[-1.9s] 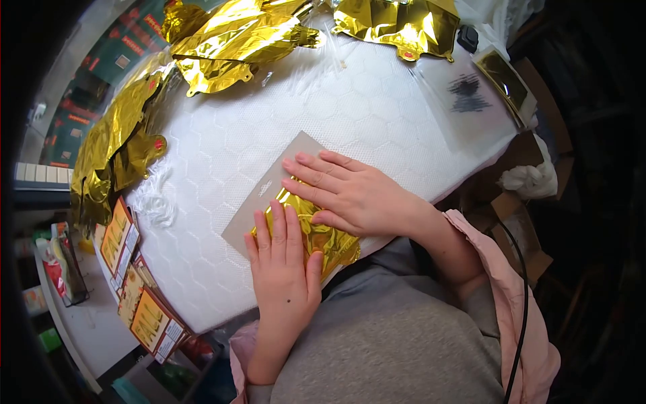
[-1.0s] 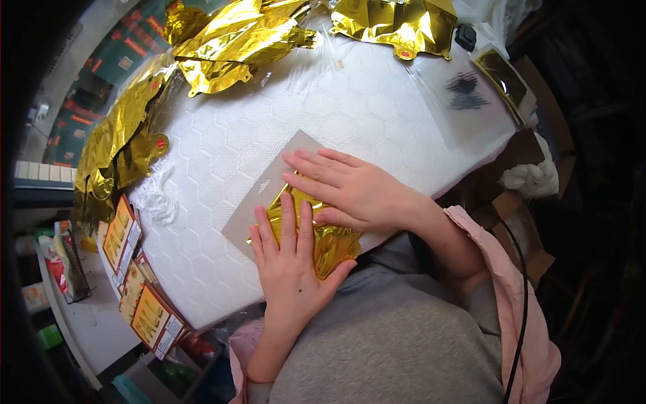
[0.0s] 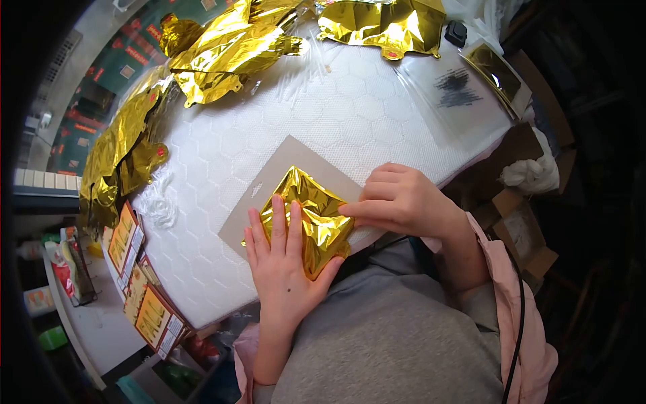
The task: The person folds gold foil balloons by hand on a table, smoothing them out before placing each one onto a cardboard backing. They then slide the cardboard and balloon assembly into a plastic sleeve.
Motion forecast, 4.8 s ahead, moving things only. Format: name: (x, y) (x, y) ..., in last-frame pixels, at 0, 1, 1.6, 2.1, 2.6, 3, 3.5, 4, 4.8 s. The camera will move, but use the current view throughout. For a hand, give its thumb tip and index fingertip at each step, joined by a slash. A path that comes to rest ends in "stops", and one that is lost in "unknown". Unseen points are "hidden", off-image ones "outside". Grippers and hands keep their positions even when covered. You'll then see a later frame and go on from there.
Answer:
folded gold foil balloon: (301, 219) (296, 216) (295, 216) (295, 215) (291, 214) (290, 218) (279, 221) (289, 223) (288, 225)
clear plastic sleeve with warning text: hidden hidden hidden hidden hidden hidden hidden (453, 93) (445, 106)
left hand: (334, 257)/(293, 202) (312, 254)/(293, 205) (323, 254)/(293, 203) (321, 246)/(296, 206) (321, 247)/(295, 204) (301, 254)/(285, 203) (330, 257)/(290, 206) (330, 260)/(292, 206) (324, 268)/(293, 211)
right hand: (360, 230)/(347, 211) (324, 239)/(331, 227) (327, 236)/(325, 222) (338, 221)/(318, 190) unknown

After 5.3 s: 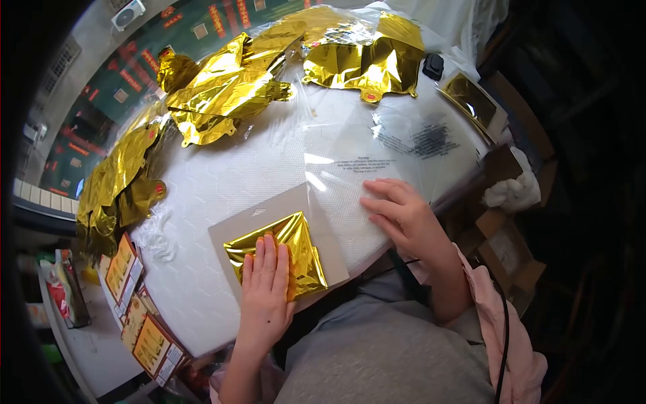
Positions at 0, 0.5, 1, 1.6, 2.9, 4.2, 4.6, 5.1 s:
folded gold foil balloon: (277, 259) (289, 295) (303, 311) (307, 303) (309, 291) (310, 288) (308, 274) (306, 269)
grey cardboard backing: (279, 251) (295, 288) (308, 304) (307, 294) (311, 281) (311, 281) (310, 270) (311, 260)
clear plastic sleeve with warning text: (361, 170) (311, 193) (308, 194) (308, 204) (314, 208) (316, 221) (316, 218) (325, 210)
left hand: (281, 296)/(282, 245) (289, 319)/(291, 285) (298, 337)/(316, 309) (309, 332)/(322, 301) (318, 322)/(328, 285) (312, 320)/(331, 287) (311, 309)/(332, 275) (305, 321)/(316, 312)
right hand: (375, 214)/(364, 198) (314, 244)/(304, 225) (323, 244)/(310, 229) (336, 259)/(320, 241) (343, 262)/(319, 247) (354, 265)/(350, 260) (343, 261)/(331, 249) (346, 255)/(335, 243)

